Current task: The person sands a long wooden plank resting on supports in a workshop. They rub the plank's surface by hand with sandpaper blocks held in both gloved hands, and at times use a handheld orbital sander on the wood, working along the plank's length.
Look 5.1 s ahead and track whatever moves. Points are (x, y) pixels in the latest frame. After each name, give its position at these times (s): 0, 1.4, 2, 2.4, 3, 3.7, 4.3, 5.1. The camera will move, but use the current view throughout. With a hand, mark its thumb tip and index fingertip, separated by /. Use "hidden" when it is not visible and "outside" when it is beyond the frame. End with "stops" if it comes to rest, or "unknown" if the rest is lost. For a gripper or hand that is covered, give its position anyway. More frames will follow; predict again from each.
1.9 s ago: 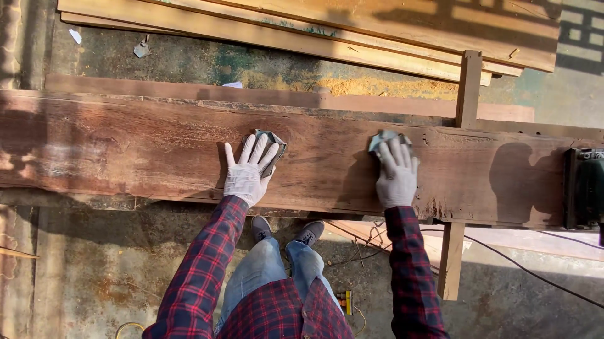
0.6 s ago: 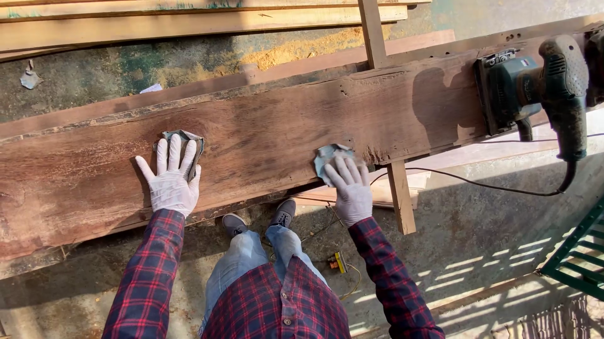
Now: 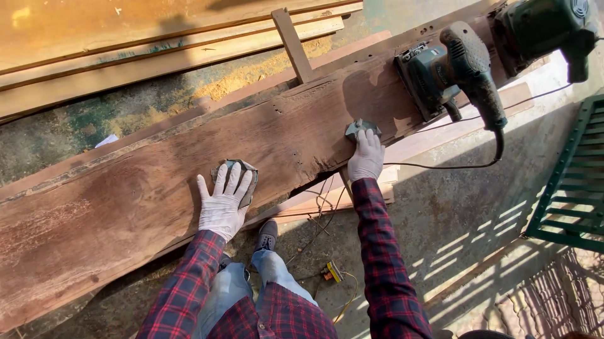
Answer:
blue folded sandpaper: (362, 135) (361, 108) (346, 112) (338, 78) (384, 91) (387, 101) (369, 127) (310, 149)
right hand: (351, 144)/(351, 133) (361, 126)/(355, 107) (345, 123)/(341, 107) (330, 96)/(321, 81) (377, 103)/(377, 87) (378, 114)/(380, 97) (369, 141)/(363, 124) (326, 160)/(308, 142)

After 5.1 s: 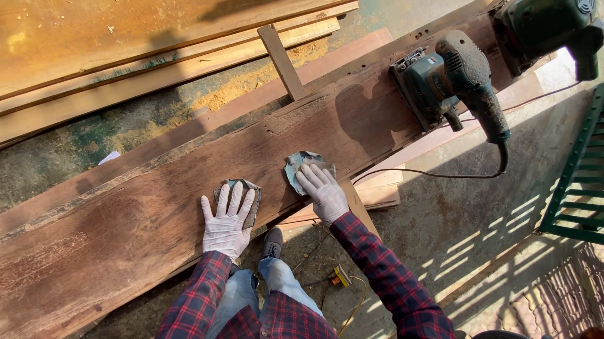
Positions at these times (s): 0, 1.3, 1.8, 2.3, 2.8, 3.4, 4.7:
grey-brown folded sandpaper: (241, 200) (240, 201) (201, 220) (167, 225) (169, 223) (171, 234) (262, 242)
blue folded sandpaper: (308, 171) (303, 183) (247, 175) (200, 172) (236, 210) (334, 158) (258, 233)
teal orbital sander: (445, 80) (445, 80) (445, 80) (445, 80) (445, 80) (445, 80) (447, 109)
left hand: (253, 221)/(252, 190) (249, 223)/(249, 193) (209, 246)/(207, 211) (181, 241)/(170, 216) (186, 237)/(176, 212) (188, 246)/(178, 223) (255, 245)/(260, 241)
right hand: (325, 182)/(305, 165) (311, 201)/(296, 186) (259, 191)/(239, 181) (209, 187)/(189, 176) (243, 231)/(227, 213) (337, 175)/(327, 159) (458, 138)/(485, 119)

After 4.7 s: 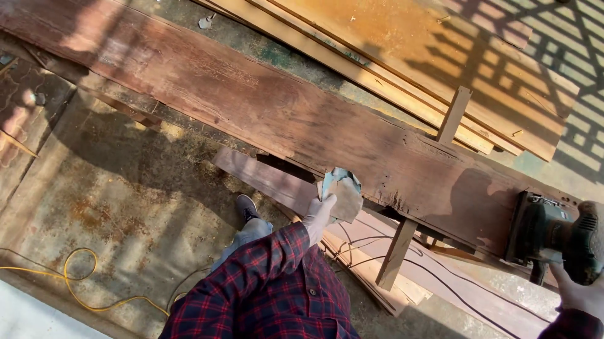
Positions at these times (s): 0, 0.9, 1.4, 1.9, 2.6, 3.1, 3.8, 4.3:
grey-brown folded sandpaper: (340, 200) (252, 152) (324, 147) (279, 165) (455, 122) (392, 91) (273, 36) (250, 30)
blue folded sandpaper: (343, 191) (257, 144) (330, 141) (282, 159) (467, 120) (401, 89) (282, 32) (259, 28)
teal orbital sander: (559, 237) (513, 311) (471, 280) (452, 161) (427, 154) (384, 130) (288, 83) (267, 75)
left hand: (335, 196)/(337, 199) (249, 148)/(251, 145) (314, 145)/(321, 142) (276, 165)/(281, 162) (437, 138)/(454, 103) (378, 103)/(381, 80) (267, 43)/(263, 30) (245, 35)/(238, 29)
right hand: (554, 263)/(593, 269) (501, 337)/outside (449, 298)/(455, 298) (437, 176)/(444, 177) (433, 179)/(443, 176) (386, 144)/(398, 134) (286, 91)/(295, 77) (268, 83)/(276, 70)

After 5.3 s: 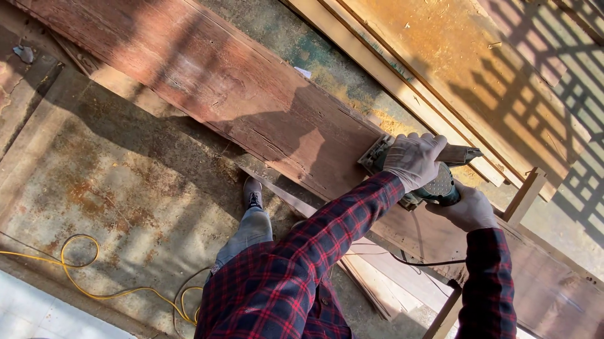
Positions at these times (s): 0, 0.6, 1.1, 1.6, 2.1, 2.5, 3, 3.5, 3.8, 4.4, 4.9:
grey-brown folded sandpaper: (453, 155) (403, 119) (314, 66) (273, 94) (319, 144) (422, 189) (351, 183) (350, 215) (297, 187) (294, 116) (308, 114)
blue folded sandpaper: (464, 155) (414, 120) (327, 67) (286, 93) (332, 144) (436, 190) (355, 177) (360, 210) (320, 184) (299, 159) (315, 162)
teal orbital sander: (418, 176) (375, 149) (309, 111) (278, 133) (319, 178) (392, 220) (464, 248) (492, 229) stops
left hand: (436, 162)/(438, 144) (386, 126)/(385, 109) (303, 75)/(299, 55) (263, 98)/(258, 90) (309, 151)/(304, 142) (402, 193)/(403, 181) (345, 184)/(348, 184) (344, 212)/(353, 213) (299, 179)/(316, 183) (273, 130)/(312, 121) (283, 134)/(323, 123)
right hand: (428, 207)/(441, 191) (384, 178)/(397, 159) (315, 139)/(327, 120) (289, 164)/(299, 141) (328, 206)/(336, 182) (400, 252)/(414, 235) (456, 283)/(470, 278) (338, 251)/(367, 226) (301, 207)/(320, 189) (280, 172)/(301, 155) (292, 165)/(315, 159)

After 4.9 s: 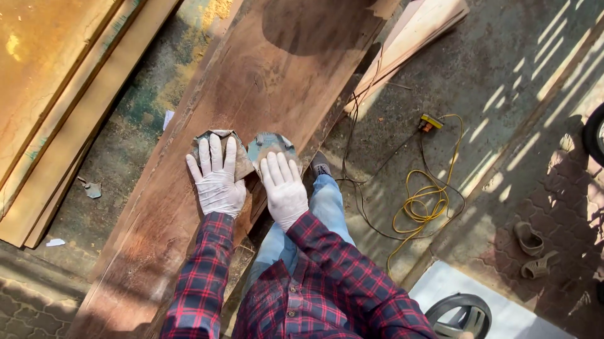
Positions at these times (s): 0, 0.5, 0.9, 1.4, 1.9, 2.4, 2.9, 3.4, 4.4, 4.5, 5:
grey-brown folded sandpaper: (223, 156) (230, 164) (227, 162) (234, 165) (232, 165) (232, 168) (231, 167) (230, 168) (251, 164) stops
blue folded sandpaper: (273, 154) (280, 174) (302, 129) (314, 93) (281, 106) (239, 124) (236, 110) (307, 82) (314, 132) (344, 77) (361, 45)
left hand: (245, 180)/(232, 141) (252, 184)/(237, 147) (243, 185)/(232, 146) (253, 186)/(239, 150) (249, 183)/(237, 149) (247, 188)/(236, 147) (249, 187)/(235, 150) (245, 187)/(235, 151) (252, 189)/(266, 153) stops
right hand: (274, 178)/(268, 155) (270, 192)/(273, 170) (287, 151)/(289, 132) (314, 121)/(305, 103) (295, 112)/(278, 95) (255, 128)/(232, 121) (258, 117)/(234, 106) (318, 106)/(297, 92) (326, 141)/(311, 124) (348, 103)/(334, 86) (362, 77)/(346, 59)

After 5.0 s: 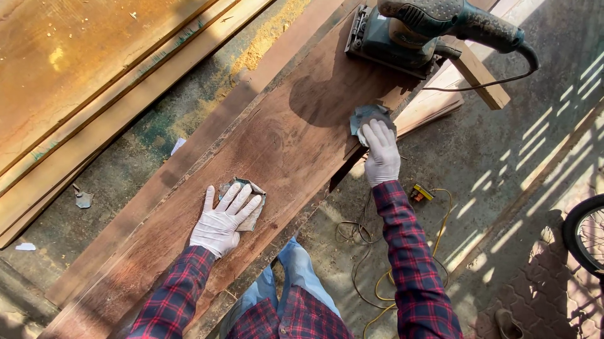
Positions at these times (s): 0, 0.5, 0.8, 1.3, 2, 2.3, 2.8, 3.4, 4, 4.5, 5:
grey-brown folded sandpaper: (243, 203) (246, 210) (247, 212) (244, 210) (242, 207) (245, 203) (262, 160) (252, 163) stops
blue folded sandpaper: (372, 123) (357, 111) (275, 134) (300, 90) (279, 169) (358, 115) (324, 148) (300, 138) (322, 87) (271, 103) (336, 75)
left hand: (235, 228)/(260, 197) (240, 234)/(260, 203) (242, 236)/(259, 205) (237, 234)/(256, 203) (236, 232)/(256, 200) (248, 221)/(264, 192) (256, 181)/(279, 151) (245, 188)/(265, 158) stops
right hand: (367, 149)/(357, 132) (337, 131)/(331, 119) (278, 157)/(260, 146) (295, 114)/(284, 101) (295, 179)/(277, 164) (358, 130)/(353, 109) (318, 169)/(313, 148) (307, 155)/(292, 139) (311, 112)/(303, 93) (285, 107)/(269, 90) (330, 104)/(318, 83)

